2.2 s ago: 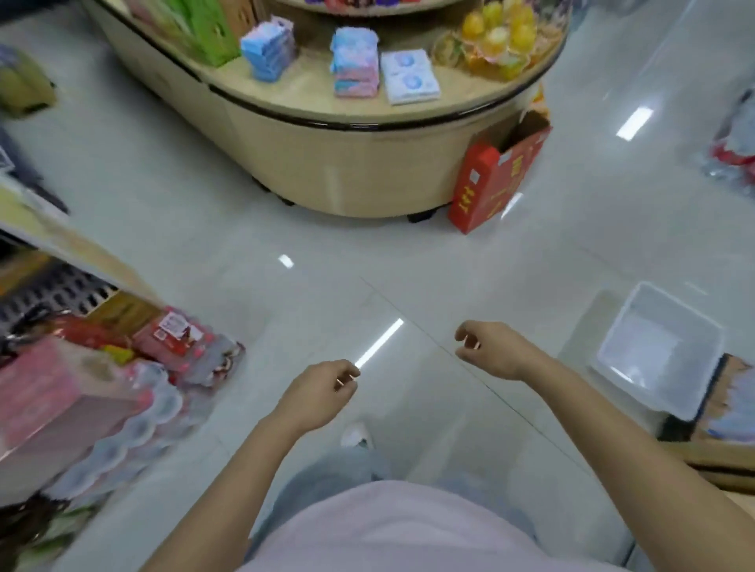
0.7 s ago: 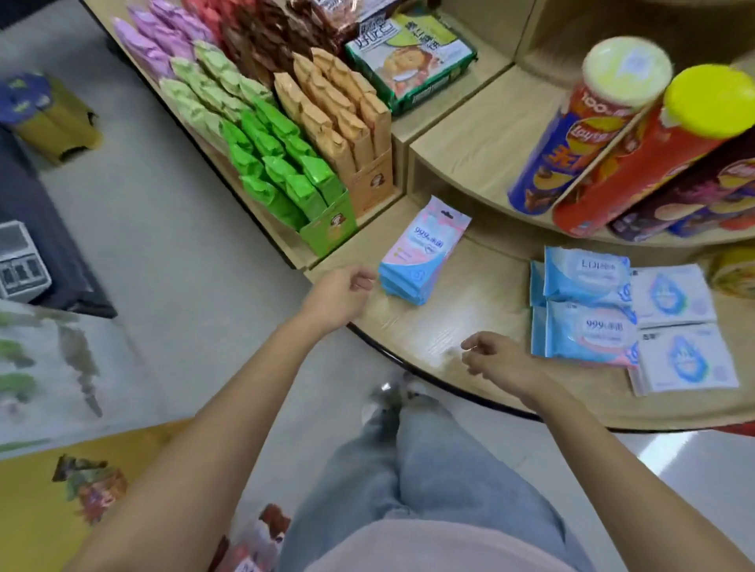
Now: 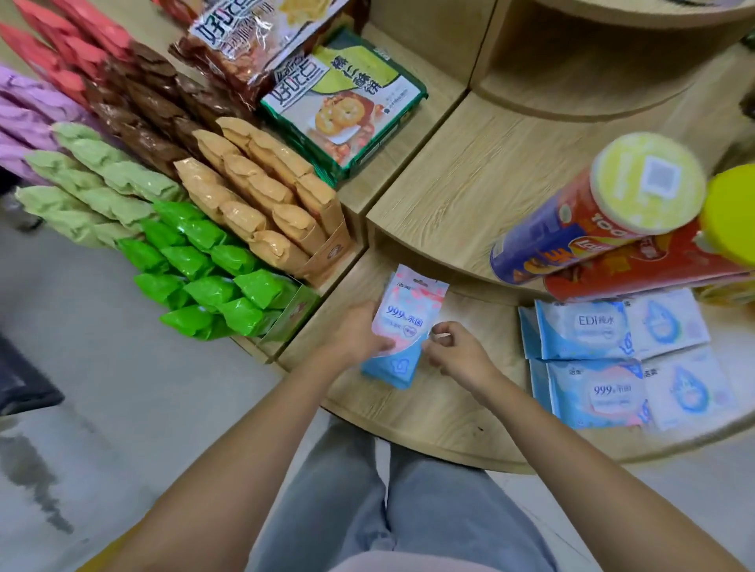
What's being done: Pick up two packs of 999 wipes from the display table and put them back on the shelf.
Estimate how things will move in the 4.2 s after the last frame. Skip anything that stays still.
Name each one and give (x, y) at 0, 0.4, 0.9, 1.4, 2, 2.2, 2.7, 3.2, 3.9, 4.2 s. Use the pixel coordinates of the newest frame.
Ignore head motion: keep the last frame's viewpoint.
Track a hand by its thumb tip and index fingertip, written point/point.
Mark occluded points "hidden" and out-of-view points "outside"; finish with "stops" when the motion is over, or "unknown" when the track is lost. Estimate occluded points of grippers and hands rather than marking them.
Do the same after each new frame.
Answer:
pink and blue 999 wipes pack: (405, 322) (397, 322) (365, 326) (352, 329) (412, 356) (473, 410) outside outside outside outside
pink and blue 999 wipes pack: hidden hidden (411, 331) (416, 344) (493, 416) (510, 529) outside outside outside hidden
left hand: (391, 346)/(385, 320) (401, 335)/(387, 324) (363, 338)/(346, 321) (350, 335)/(339, 318) (409, 372)/(406, 348) (465, 426)/(464, 398) outside outside outside unknown
right hand: (422, 343)/(428, 337) (415, 327)/(419, 333) (395, 322)/(420, 331) (405, 337)/(432, 336) (484, 423)/(505, 406) (501, 531)/(524, 519) outside outside outside unknown

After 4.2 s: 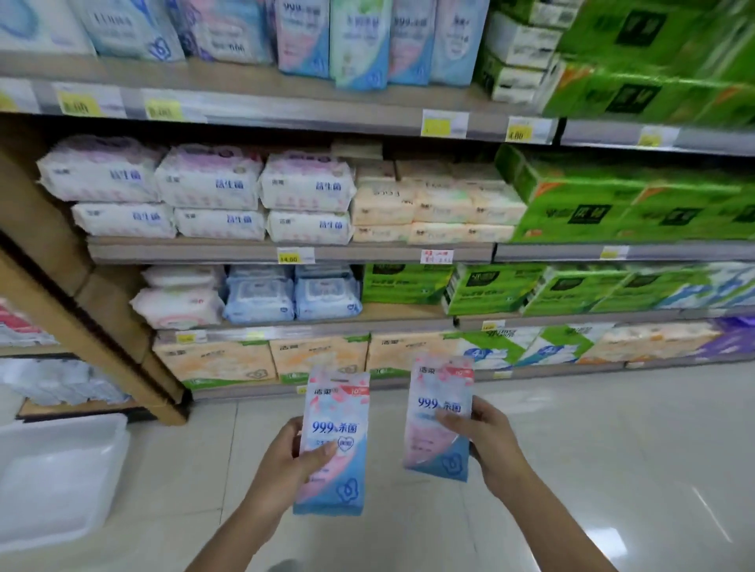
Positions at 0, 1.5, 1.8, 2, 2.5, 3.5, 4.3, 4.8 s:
pink and blue 999 wipes pack: (334, 443) outside (300, 5) (306, 29) (288, 2) hidden hidden hidden
pink and blue 999 wipes pack: (439, 418) outside outside outside (330, 4) (304, 30) hidden hidden
left hand: (344, 451)/(327, 430) outside (297, 11)/outside (301, 36)/(288, 11) (297, 14)/outside (302, 55)/outside (156, 269)/(159, 256) outside
right hand: (437, 424)/(435, 407) outside outside outside (324, 12)/outside (312, 51)/(327, 2) (232, 272)/(223, 275) outside

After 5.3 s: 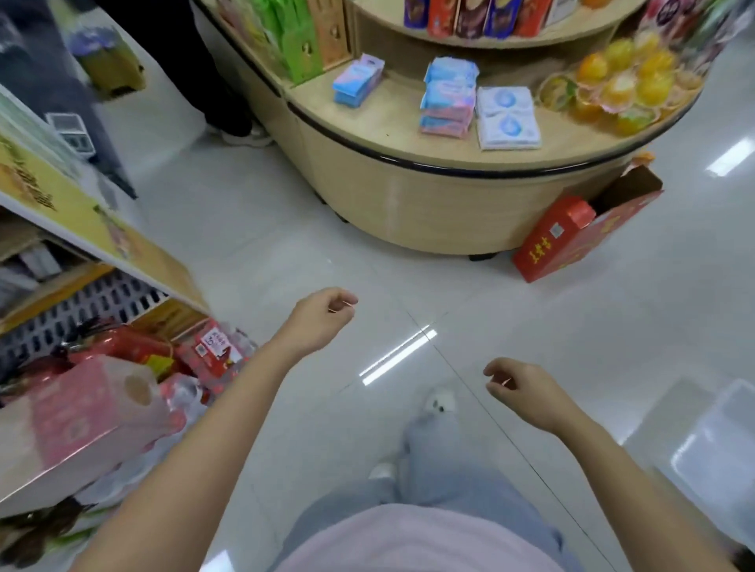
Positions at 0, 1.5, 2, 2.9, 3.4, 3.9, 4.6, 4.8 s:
pink and blue 999 wipes pack: (359, 77) (361, 75) (348, 83) (315, 77) (342, 62) (418, 149) (478, 412) (585, 548)
pink and blue 999 wipes pack: hidden hidden hidden (342, 72) (369, 77) (365, 192) (451, 496) outside
left hand: (351, 302)/(358, 296) (365, 70)/(352, 76) (337, 84)/(334, 85) (307, 78)/(308, 82) (334, 61)/(337, 59) (405, 125)/(413, 128) (486, 402)/(493, 409) (605, 544)/(613, 556)
right hand: (488, 379)/(482, 371) (366, 77)/(375, 86) (357, 78)/(365, 88) (334, 84)/(350, 82) (363, 89)/(377, 96) (357, 195)/(372, 215) (449, 487)/(456, 524) outside

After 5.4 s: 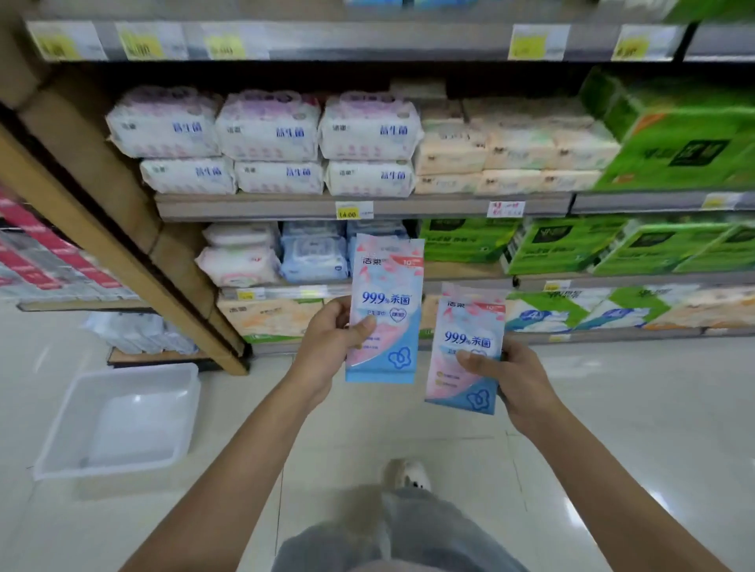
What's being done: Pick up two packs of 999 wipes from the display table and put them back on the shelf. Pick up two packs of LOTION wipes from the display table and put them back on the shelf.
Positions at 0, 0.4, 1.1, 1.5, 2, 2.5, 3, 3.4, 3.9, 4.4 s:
pink and blue 999 wipes pack: (385, 308) (372, 119) outside outside outside outside outside outside outside hidden
pink and blue 999 wipes pack: (466, 350) (467, 97) outside outside outside outside outside outside hidden hidden
left hand: (373, 317)/(370, 303) (359, 124)/(357, 104) outside outside outside outside outside outside (320, 126)/(318, 159) outside
right hand: (460, 354)/(462, 336) (462, 115)/(461, 100) outside outside outside outside outside outside (350, 121)/(352, 135) outside

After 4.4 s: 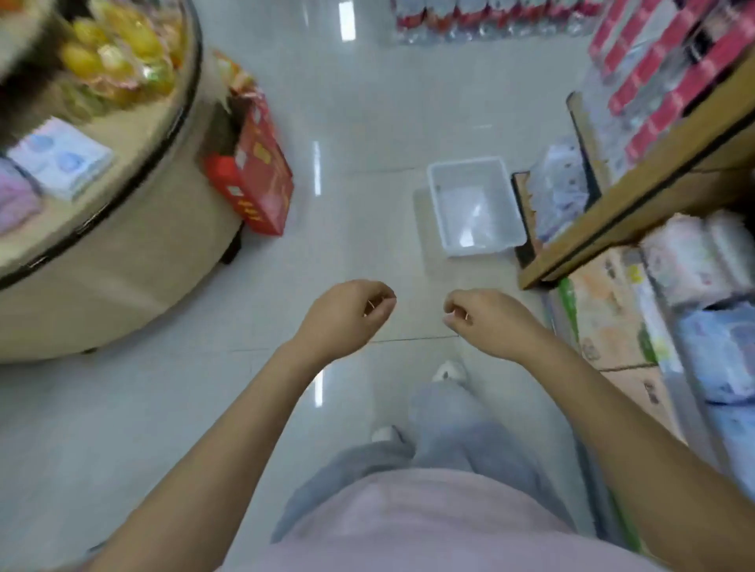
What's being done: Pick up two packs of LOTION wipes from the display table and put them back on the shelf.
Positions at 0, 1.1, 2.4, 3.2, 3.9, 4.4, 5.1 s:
white LOTION wipes pack: (73, 164) (73, 164) (93, 149) (99, 122) (52, 62) (176, 204) (504, 462)
white LOTION wipes pack: hidden hidden (71, 176) (75, 164) (19, 85) (151, 126) (458, 309)
left hand: (381, 303)/(385, 306) (33, 244)/(44, 243) (69, 174)/(68, 190) (73, 171)/(55, 178) (10, 89)/(8, 83) (136, 127)/(161, 124) (446, 294)/(468, 284)
right hand: (434, 307)/(435, 306) (151, 225)/(156, 226) (97, 146)/(112, 143) (104, 117)/(117, 117) (57, 58)/(90, 63) (158, 212)/(200, 219) (475, 487)/(541, 507)

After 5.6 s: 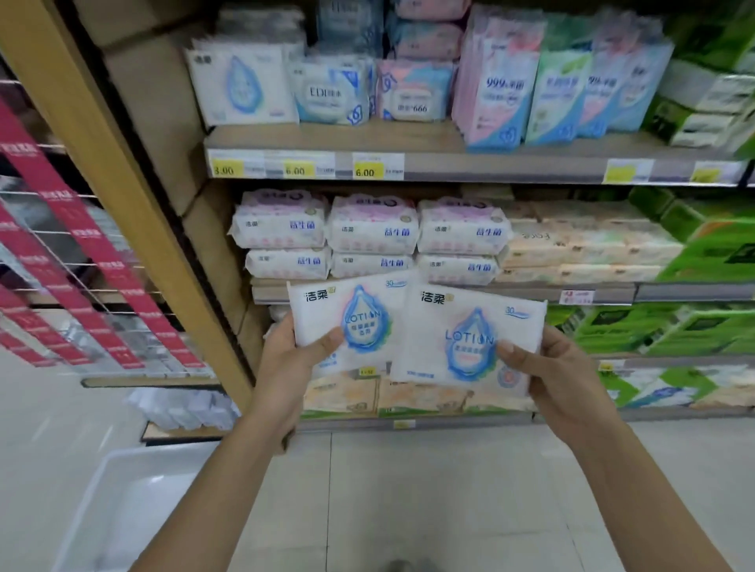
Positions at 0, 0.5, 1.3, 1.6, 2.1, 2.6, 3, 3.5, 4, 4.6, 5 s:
white LOTION wipes pack: (472, 339) (373, 111) (262, 50) (249, 79) (246, 72) (239, 65) (237, 72) (225, 65) hidden hidden hidden
white LOTION wipes pack: (357, 321) (289, 143) (244, 49) (243, 62) hidden hidden hidden hidden hidden hidden hidden
left hand: (342, 325)/(334, 298) (277, 151)/(273, 127) (227, 68)/(192, 32) (211, 96)/(183, 58) (215, 109)/(182, 58) (218, 107)/(219, 95) (225, 110)/(232, 88) (206, 169)/(217, 167) outside unknown
right hand: (506, 353)/(490, 317) (403, 127)/(392, 114) (280, 67)/(299, 39) (269, 94)/(284, 72) (287, 107)/(301, 68) (273, 78)/(291, 36) (273, 107)/(254, 78) (240, 156)/(235, 155) (157, 518)/(167, 518) unknown

